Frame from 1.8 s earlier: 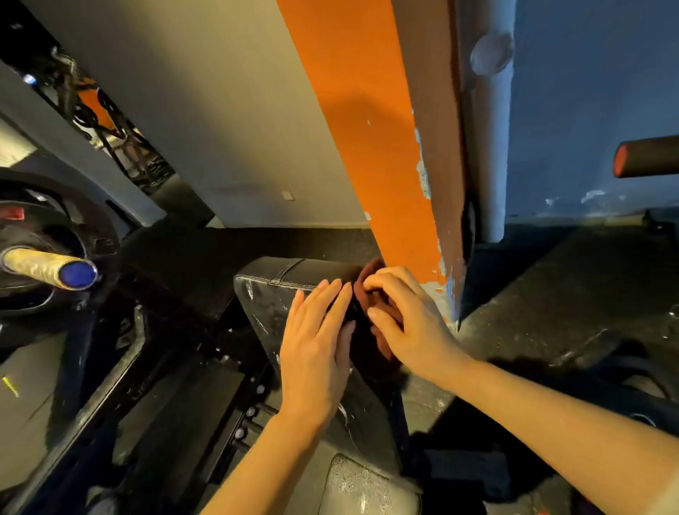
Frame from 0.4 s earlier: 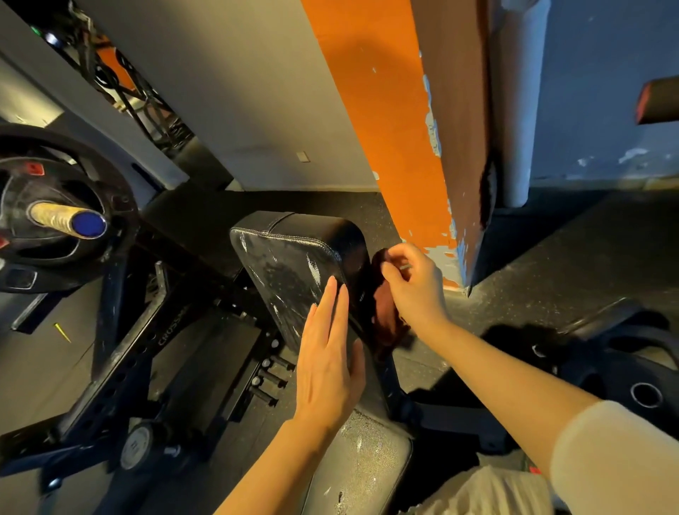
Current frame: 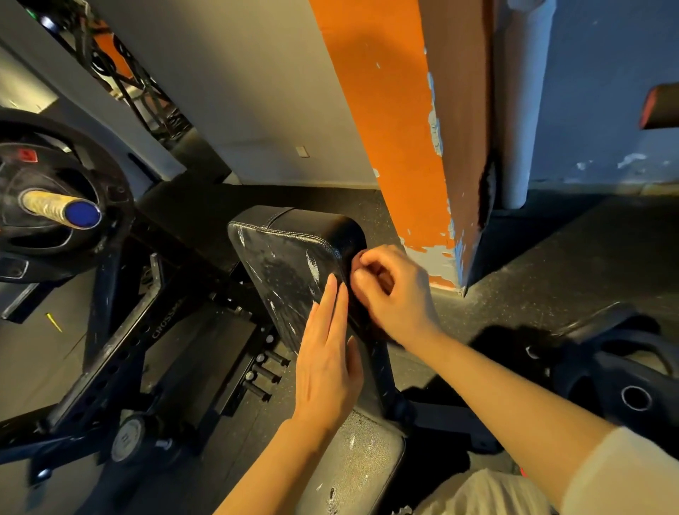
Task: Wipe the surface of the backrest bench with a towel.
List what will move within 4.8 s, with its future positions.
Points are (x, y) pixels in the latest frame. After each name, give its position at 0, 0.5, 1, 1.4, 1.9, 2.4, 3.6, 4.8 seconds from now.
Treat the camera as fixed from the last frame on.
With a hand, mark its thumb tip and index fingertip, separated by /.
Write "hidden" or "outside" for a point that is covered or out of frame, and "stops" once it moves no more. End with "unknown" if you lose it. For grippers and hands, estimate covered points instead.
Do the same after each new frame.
reddish-brown towel: (371, 278) (400, 299) (376, 324) (360, 278) (363, 283) (392, 329) (390, 316) (369, 320)
left hand: (348, 345)/(343, 285) (345, 343)/(341, 284) (347, 343)/(342, 288) (347, 349)/(340, 288) (348, 352)/(338, 291) (346, 361)/(345, 299) (342, 359)/(345, 300) (346, 376)/(347, 315)
right hand: (359, 269)/(357, 264) (395, 256)/(395, 251) (386, 310)/(375, 294) (366, 272)/(356, 258) (361, 291)/(356, 269) (390, 325)/(383, 307) (387, 296)/(387, 291) (368, 327)/(364, 298)

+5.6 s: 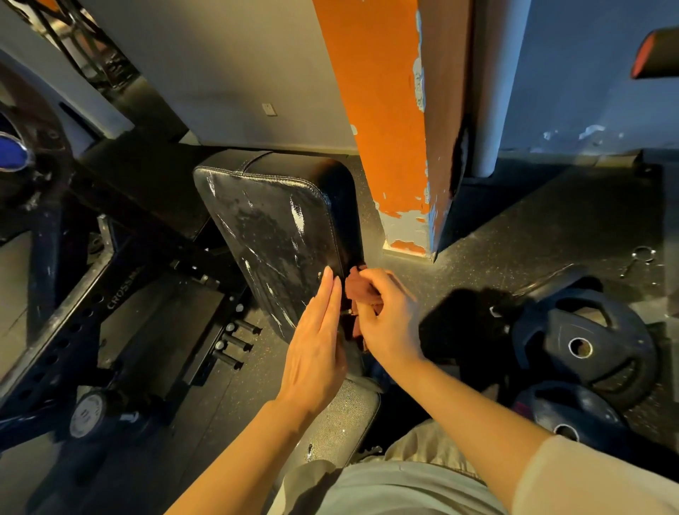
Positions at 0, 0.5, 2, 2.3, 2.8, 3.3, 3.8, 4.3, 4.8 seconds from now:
reddish-brown towel: (361, 296) (369, 308) (373, 301) (377, 331) (368, 318) (363, 316) (367, 314) (378, 363) (382, 349)
left hand: (335, 338)/(337, 278) (333, 340)/(337, 282) (329, 356)/(334, 297) (335, 365)/(337, 302) (335, 364)/(336, 305) (342, 369)/(342, 309) (328, 368)/(336, 313) (346, 369)/(341, 325) (361, 363)/(343, 336)
right hand: (358, 292)/(354, 274) (374, 309)/(359, 290) (374, 290)/(377, 279) (382, 317)/(378, 313) (370, 310)/(368, 301) (363, 311)/(362, 300) (362, 324)/(356, 316) (376, 369)/(364, 348) (382, 344)/(373, 334)

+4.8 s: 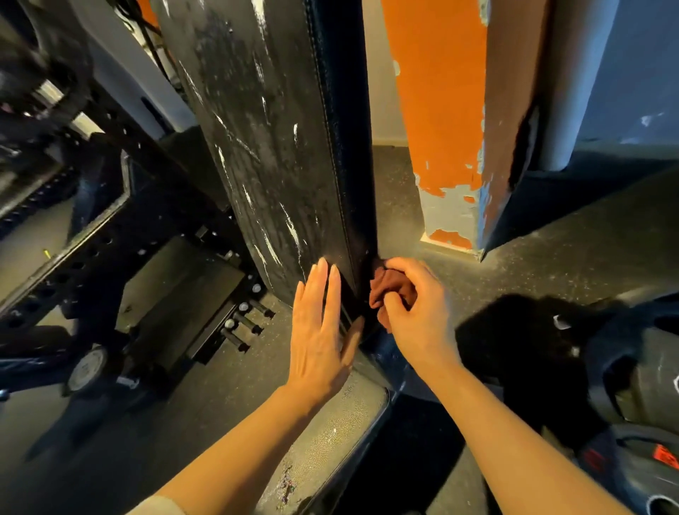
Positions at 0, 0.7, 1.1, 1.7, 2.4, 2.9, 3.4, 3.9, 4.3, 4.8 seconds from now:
reddish-brown towel: (389, 293) (379, 292) (378, 265) (393, 324) (365, 270) (369, 322) (377, 326) (386, 319) (396, 321) (372, 329)
left hand: (359, 318)/(333, 265) (364, 282)/(329, 239) (363, 286)/(332, 241) (363, 333)/(332, 284) (363, 331)/(336, 283) (355, 333)/(338, 284) (356, 331)/(337, 286) stops
right hand: (392, 290)/(377, 266) (382, 287)/(364, 267) (380, 256)/(363, 236) (390, 314)/(372, 295) (378, 268)/(368, 231) (368, 312)/(363, 294) (374, 317)/(369, 298) (389, 296)/(382, 287) (399, 298)/(392, 289) (372, 309)/(363, 293)

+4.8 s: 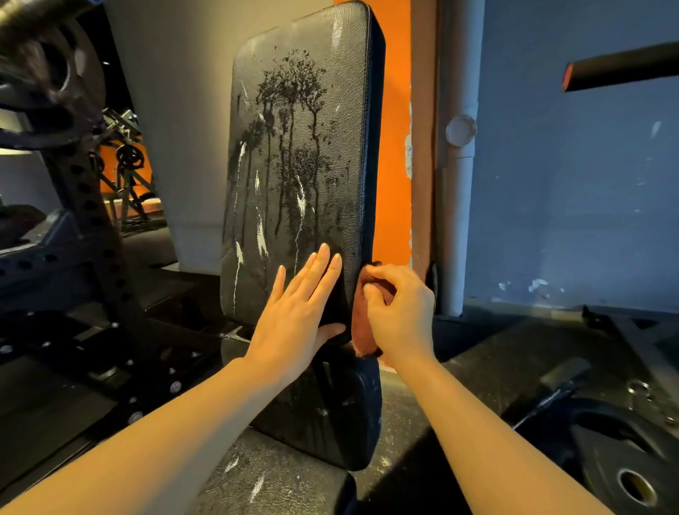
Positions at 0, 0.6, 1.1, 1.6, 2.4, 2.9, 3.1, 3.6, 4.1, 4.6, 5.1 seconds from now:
reddish-brown towel: (367, 309) (383, 335) (387, 322) (374, 304) (337, 355) (304, 294) (261, 320) (265, 301) (308, 301) (317, 283) (294, 274)
left hand: (341, 325)/(337, 253) (344, 323)/(338, 254) (341, 325)/(335, 257) (340, 327)/(336, 258) (328, 353)/(333, 323) (342, 306)/(314, 265) (277, 328)/(250, 293) (282, 306)/(261, 272) (330, 328)/(314, 277) (332, 300)/(314, 253) (313, 283)/(291, 239)
right hand: (370, 281)/(363, 264) (394, 306)/(385, 293) (391, 313)/(391, 276) (369, 300)/(366, 268) (332, 350)/(337, 338) (343, 259)/(336, 224) (334, 275)/(335, 228) (334, 275)/(337, 226) (340, 222)/(343, 169) (329, 227)/(323, 178) (332, 228)/(324, 179)

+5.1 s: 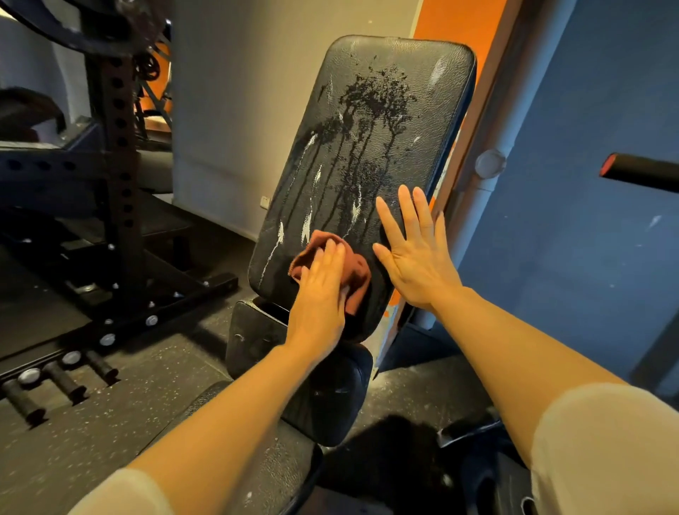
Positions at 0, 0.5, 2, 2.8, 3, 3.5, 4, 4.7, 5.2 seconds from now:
reddish-brown towel: (330, 271) (347, 237) (380, 185) (389, 103) (412, 117) (430, 74) (409, 41) (438, 55) (445, 56)
left hand: (343, 284)/(336, 240) (363, 251)/(354, 209) (410, 203)/(395, 159) (416, 118)/(405, 70) (436, 139)/(437, 90) (445, 98)/(447, 55) (431, 48)/(433, 15) (469, 85)/(490, 27) (462, 78)/(477, 31)
right hand: (377, 242)/(384, 198) (405, 215)/(424, 166) (437, 164)/(459, 121) (463, 86)/(473, 50) (467, 81)/(474, 50) (474, 90)/(471, 55) (474, 87)/(471, 51) (470, 103)/(469, 52) (472, 104)/(471, 48)

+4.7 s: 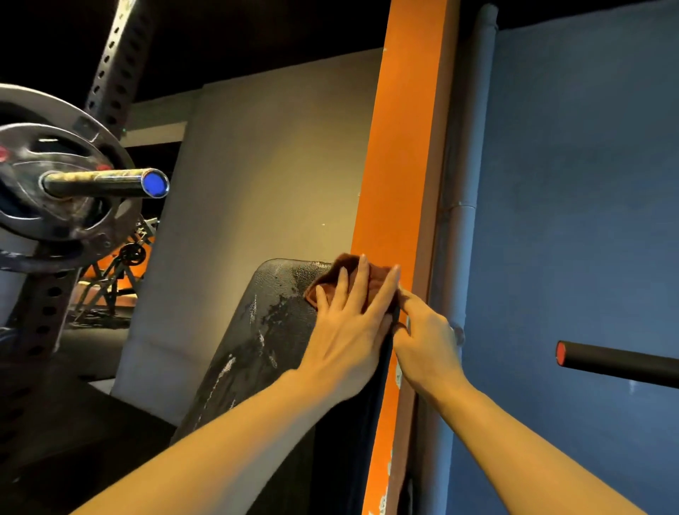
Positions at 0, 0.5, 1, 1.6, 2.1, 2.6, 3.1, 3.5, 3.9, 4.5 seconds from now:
reddish-brown towel: (351, 286) (360, 284) (353, 280) (267, 274) (304, 268) (286, 293) (259, 298) (268, 311) (301, 341) (299, 336)
left hand: (388, 312)/(395, 263) (380, 305)/(387, 262) (352, 296)/(351, 264) (275, 285)/(276, 257) (320, 275)/(323, 249) (295, 309)/(299, 272) (268, 307)/(271, 278) (277, 322)/(277, 287) (315, 362)/(317, 317) (322, 349)/(317, 304)
right hand: (398, 321)/(386, 275) (400, 322)/(387, 273) (398, 322)/(386, 279) (327, 305)/(344, 277) (331, 302)/(346, 281) (332, 306)/(347, 279) (331, 308)/(346, 279) (330, 310)/(342, 278) (376, 307)/(385, 276) (394, 354)/(388, 312)

